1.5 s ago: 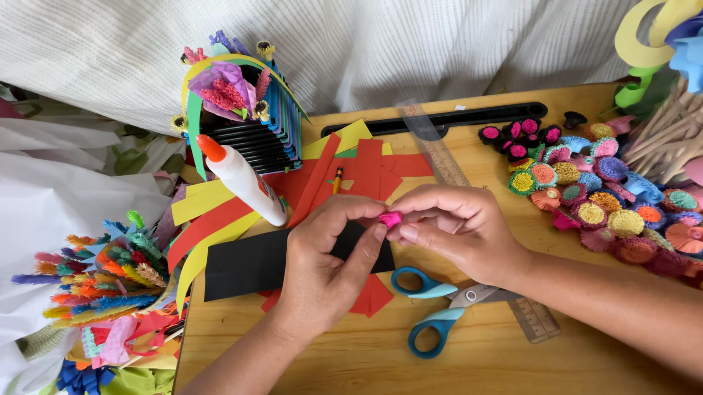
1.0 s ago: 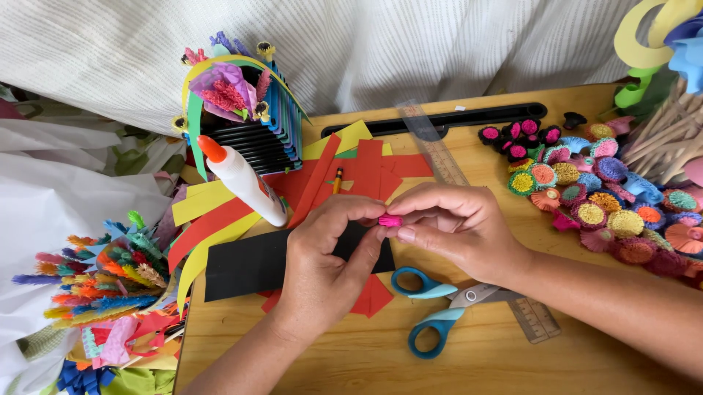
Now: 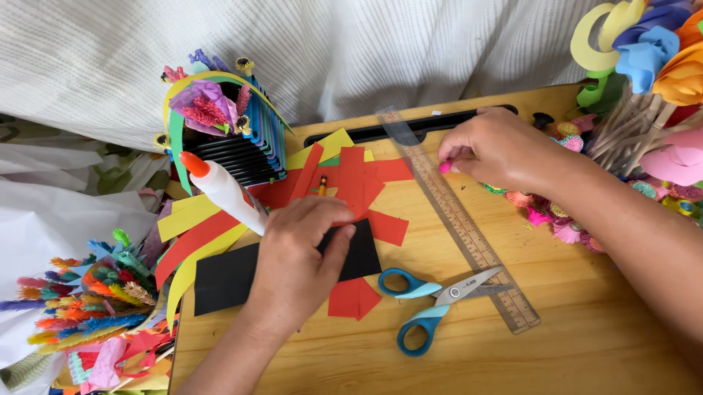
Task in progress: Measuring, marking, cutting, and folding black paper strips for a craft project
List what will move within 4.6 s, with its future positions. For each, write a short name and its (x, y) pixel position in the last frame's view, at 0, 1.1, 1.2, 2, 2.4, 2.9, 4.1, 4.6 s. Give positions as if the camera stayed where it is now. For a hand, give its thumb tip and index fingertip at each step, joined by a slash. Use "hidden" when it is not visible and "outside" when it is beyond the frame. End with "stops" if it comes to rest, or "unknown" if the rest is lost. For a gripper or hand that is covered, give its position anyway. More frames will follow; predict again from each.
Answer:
black paper strip: (250, 274) (331, 254) (329, 255) (311, 276) (349, 224) (380, 192) (466, 126) (443, 286)
blue-handled scissors: (444, 297) (444, 297) (444, 297) (444, 297) (444, 297) (463, 289) (442, 296) (306, 203)
left hand: (351, 228)/(353, 220) (319, 263)/(319, 227) (315, 257)/(315, 231) (417, 280)/(424, 281) (420, 285)/(423, 285) (453, 321)/(448, 270) (426, 314)/(423, 298) (329, 196)/(317, 212)
right hand: (456, 167)/(448, 166) (415, 190)/(407, 183) (414, 194)/(405, 184) (386, 275)/(349, 195) (379, 249)/(366, 200) (392, 190)/(387, 180) (466, 137)/(451, 117) (391, 254)/(416, 259)

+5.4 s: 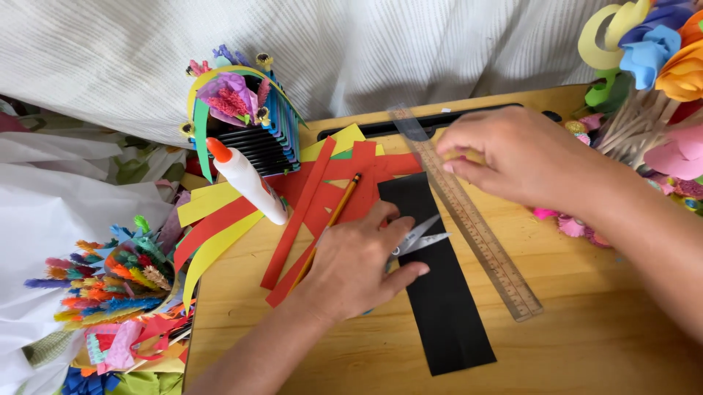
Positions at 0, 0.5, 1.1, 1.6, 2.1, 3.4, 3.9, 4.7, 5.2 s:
blue-handled scissors: (400, 249) (399, 259) (381, 246) (362, 233) (309, 262) stops
clear plastic ruler: (466, 215) (467, 216) (463, 206) (412, 252) (411, 260) (418, 253) (421, 250) (427, 249) (429, 248)
yellow pencil: (333, 217) (333, 217) (333, 217) (333, 217) (348, 195) (356, 246) (397, 233) (398, 223) (406, 218)
left hand: (423, 267)/(409, 224) (430, 284)/(417, 226) (397, 258)/(399, 218) (365, 243)/(353, 227) (362, 240)/(348, 228) (325, 217)/(325, 222) (402, 249)/(397, 224) (405, 255)/(394, 223) (407, 254)/(396, 224)
right hand: (448, 165)/(451, 165) (401, 135)/(426, 133) (412, 99)/(410, 83) (411, 167)/(398, 144) (424, 309)/(407, 254) (435, 330)/(415, 259) (434, 325)/(419, 256) (441, 329)/(425, 255) (445, 331)/(428, 256)

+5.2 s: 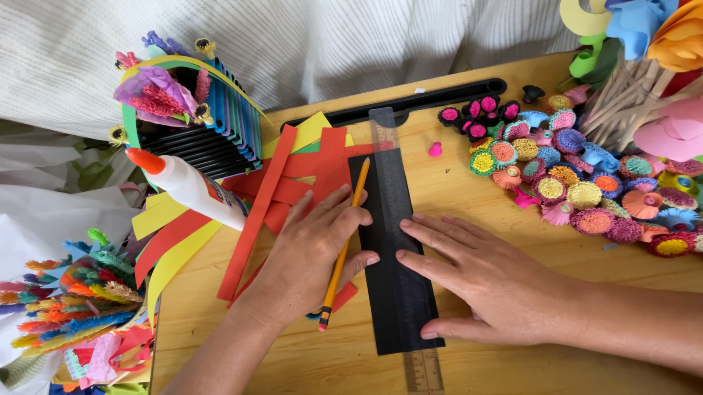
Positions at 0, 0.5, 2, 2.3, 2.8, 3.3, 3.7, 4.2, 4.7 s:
yellow pencil: (345, 244) (346, 244) (365, 258) stops
left hand: (378, 257)/(364, 225) (378, 256)/(368, 223) (370, 258)/(387, 237) (375, 256)/(387, 237) (402, 284)/(387, 239) stops
right hand: (420, 337)/(400, 258) (423, 338)/(401, 257) (425, 339)/(403, 225) (426, 337)/(404, 215) (427, 307)/(409, 198) (428, 305)/(409, 202) (429, 306)/(408, 203) (428, 306)/(407, 204) (430, 331)/(404, 235)

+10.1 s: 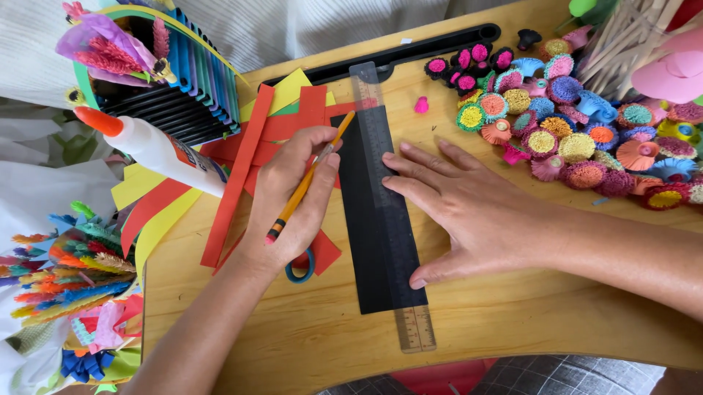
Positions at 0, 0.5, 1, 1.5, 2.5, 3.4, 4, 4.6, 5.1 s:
clear plastic ruler: (390, 206) (390, 206) (391, 207) (390, 204) (390, 205) (375, 207) (360, 209) stops
yellow pencil: (311, 178) (321, 181) (320, 206) (350, 325) (270, 265) (342, 181) (335, 185) stops
left hand: (332, 157)/(336, 135) (340, 163)/(345, 144) (343, 186)/(349, 168) (363, 319)/(370, 298) (302, 232)/(311, 202) (372, 232)/(359, 158) (370, 245)/(348, 163) (370, 244)/(340, 169) (369, 245)/(342, 167)
right hand: (412, 293)/(386, 183) (413, 292)/(386, 184) (413, 293)/(386, 185) (415, 291)/(385, 182) (413, 289)/(384, 181) (398, 276)/(377, 208) (400, 270)/(369, 210) stops

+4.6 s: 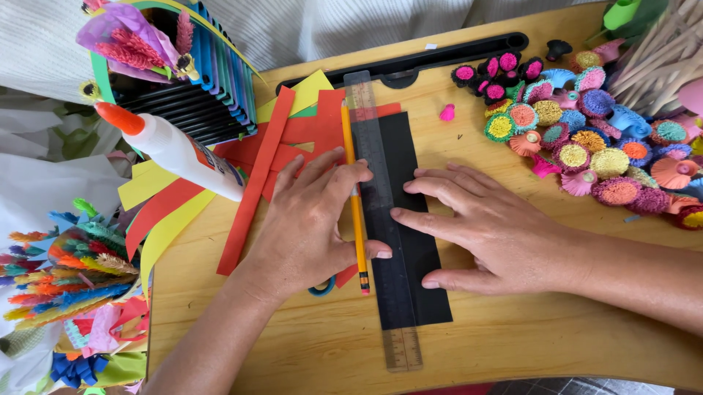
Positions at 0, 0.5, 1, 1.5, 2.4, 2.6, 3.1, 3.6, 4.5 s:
clear plastic ruler: (380, 219) (379, 220) (378, 219) (379, 219) (379, 217) (380, 217) (379, 218) (379, 219) (352, 222)
yellow pencil: (355, 197) (354, 197) (354, 196) (354, 197) (354, 197) (355, 197) (355, 198) (355, 197) (304, 189)
left hand: (391, 257)/(363, 178) (389, 258)/(364, 176) (389, 259)/(364, 176) (388, 259)/(365, 178) (390, 258)/(364, 178) (390, 257)/(365, 175) (390, 259)/(365, 178) (390, 258)/(366, 180) (291, 200)/(307, 184)
right hand: (423, 286)/(394, 218) (422, 285)/(391, 219) (422, 284)/(392, 219) (422, 285)/(393, 219) (423, 286)/(392, 219) (423, 285)/(392, 218) (423, 285)/(392, 219) (422, 285)/(393, 217) (431, 233)/(425, 191)

